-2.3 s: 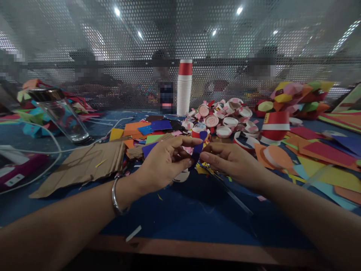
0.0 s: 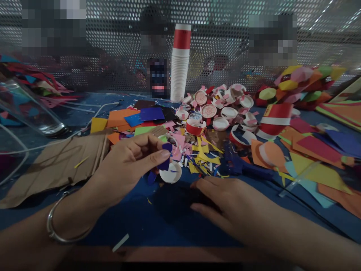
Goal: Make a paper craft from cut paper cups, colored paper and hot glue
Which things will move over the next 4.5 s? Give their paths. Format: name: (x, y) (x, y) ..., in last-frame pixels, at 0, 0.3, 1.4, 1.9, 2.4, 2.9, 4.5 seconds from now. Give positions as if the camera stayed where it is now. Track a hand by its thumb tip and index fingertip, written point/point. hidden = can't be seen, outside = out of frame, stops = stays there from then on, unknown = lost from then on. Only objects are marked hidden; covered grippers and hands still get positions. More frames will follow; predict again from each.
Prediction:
small round purple paper piece: (167, 148) (167, 148) (171, 162) (175, 207) (179, 211) (182, 214) (183, 211)
small scissors with dark red handles: (199, 196) (196, 188) stops
clear ballpoint pen: (229, 205) (229, 205) (229, 205) (220, 203) (249, 212) (245, 251) (208, 226)
left hand: (171, 152)/(166, 156) (174, 149)/(168, 157) (185, 170)/(176, 160) (190, 209)/(187, 191) (173, 212)/(178, 211) (183, 270)/(187, 247) (174, 259)/(190, 242)
right hand: (196, 205)/(197, 201) (208, 177)/(206, 181) (218, 183)/(212, 192) (215, 185)/(213, 190) (227, 184)/(220, 188) (215, 218)/(199, 217) (191, 212)/(183, 216)

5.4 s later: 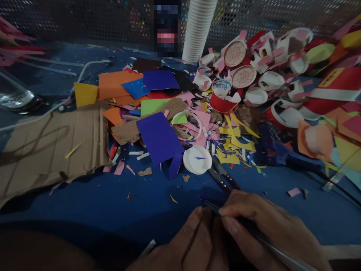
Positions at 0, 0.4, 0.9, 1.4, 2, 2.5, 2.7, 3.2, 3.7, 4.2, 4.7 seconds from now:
right hand: (231, 219)/(221, 224) (233, 213)/(224, 215) (231, 215)/(223, 219) (231, 213)/(222, 218) (233, 216)/(224, 218) (231, 216)/(221, 220) (231, 216)/(221, 221) (233, 217)/(224, 222) (232, 215)/(223, 220) stops

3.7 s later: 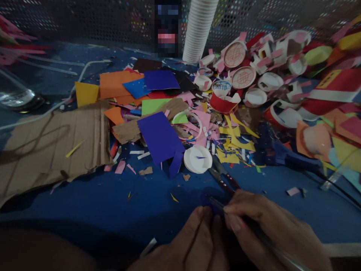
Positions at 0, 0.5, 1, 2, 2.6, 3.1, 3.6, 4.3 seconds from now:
clear ballpoint pen: (262, 236) (262, 237) (261, 237) (261, 238) (258, 240) stops

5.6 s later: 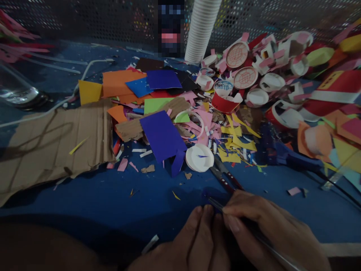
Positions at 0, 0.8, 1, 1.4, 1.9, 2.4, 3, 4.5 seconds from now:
clear ballpoint pen: (258, 236) (258, 237) (258, 237) (260, 237) (263, 238) (262, 237) (261, 236) (266, 237)
right hand: (231, 213)/(220, 219) (231, 215)/(219, 218) (232, 216)/(220, 220) (231, 214)/(221, 220) (234, 216)/(225, 219) (233, 217)/(226, 217) (233, 211)/(223, 217) (235, 214)/(227, 213)

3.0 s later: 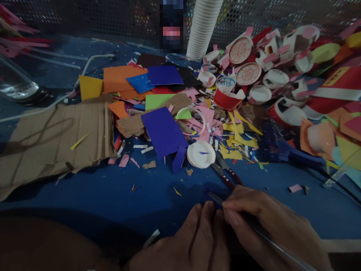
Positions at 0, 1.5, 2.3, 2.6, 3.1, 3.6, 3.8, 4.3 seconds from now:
clear ballpoint pen: (261, 231) (266, 232) (265, 233) (268, 233) (282, 238) (306, 228) (275, 200) (241, 180)
left hand: (208, 252)/(223, 223) (207, 250)/(223, 222) (206, 252)/(220, 223) (206, 253)/(221, 224) (212, 254)/(222, 227) (225, 269)/(222, 232) outside/(221, 236) (205, 203)/(210, 186)
right hand: (234, 206)/(223, 212) (235, 209)/(228, 208) (236, 209)/(224, 211) (237, 213)/(228, 211) (245, 207)/(237, 205) (258, 182)/(253, 180) (259, 176)/(241, 168) (285, 181)/(269, 173)

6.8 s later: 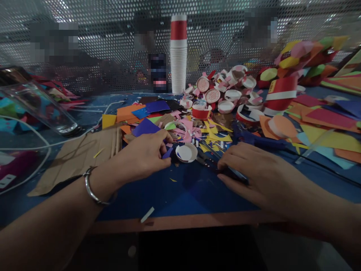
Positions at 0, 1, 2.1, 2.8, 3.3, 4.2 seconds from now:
purple paper strip: (168, 153) (170, 131) (178, 136) (174, 134) (175, 136) (177, 142)
small scissors with dark red handles: (217, 166) (213, 157) (190, 132) (190, 139) (191, 141) (193, 145)
left hand: (168, 159)/(171, 145) (176, 133)/(173, 133) (193, 145)/(189, 142) (187, 141)/(186, 139) (187, 143)/(184, 143) (190, 149)/(184, 154)
right hand: (223, 171)/(222, 173) (230, 167)/(231, 170) (190, 136)/(191, 137) (190, 144)/(193, 146) (191, 144)/(194, 148) (191, 149)/(196, 153)

